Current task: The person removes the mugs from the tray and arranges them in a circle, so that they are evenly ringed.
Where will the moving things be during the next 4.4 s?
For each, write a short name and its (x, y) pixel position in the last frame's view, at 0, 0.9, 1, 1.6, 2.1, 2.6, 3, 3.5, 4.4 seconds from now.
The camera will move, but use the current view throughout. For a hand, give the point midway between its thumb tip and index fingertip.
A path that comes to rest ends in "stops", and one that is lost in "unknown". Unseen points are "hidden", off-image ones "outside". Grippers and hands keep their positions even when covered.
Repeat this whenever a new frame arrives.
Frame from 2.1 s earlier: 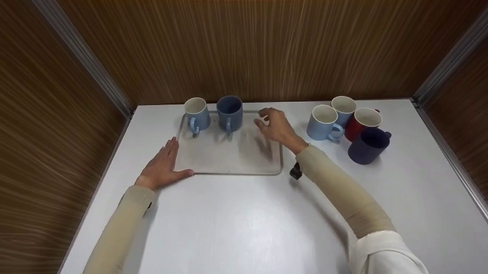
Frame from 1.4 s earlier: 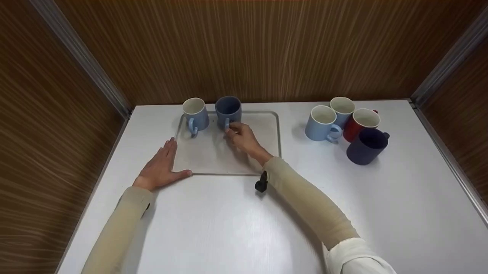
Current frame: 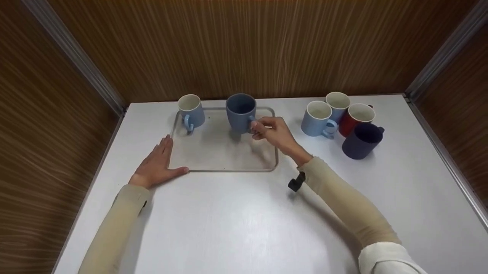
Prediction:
large slate blue mug: (241, 113) (300, 129) (305, 132) (330, 143) (336, 145) stops
right hand: (256, 125) (319, 144) (325, 147) (348, 160) (354, 162) (357, 162) (359, 160) (362, 158) (336, 134)

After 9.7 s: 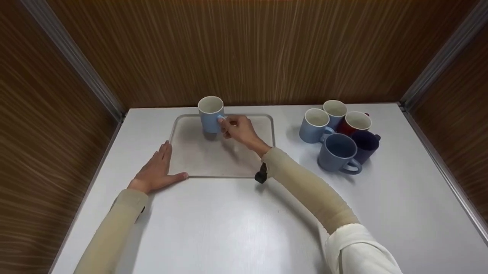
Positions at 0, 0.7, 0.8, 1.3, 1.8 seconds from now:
light blue mug with white interior: (211, 114) (225, 115) (226, 114) (237, 118) (249, 119)
right hand: (225, 123) (241, 124) (243, 124) (254, 129) (264, 130)

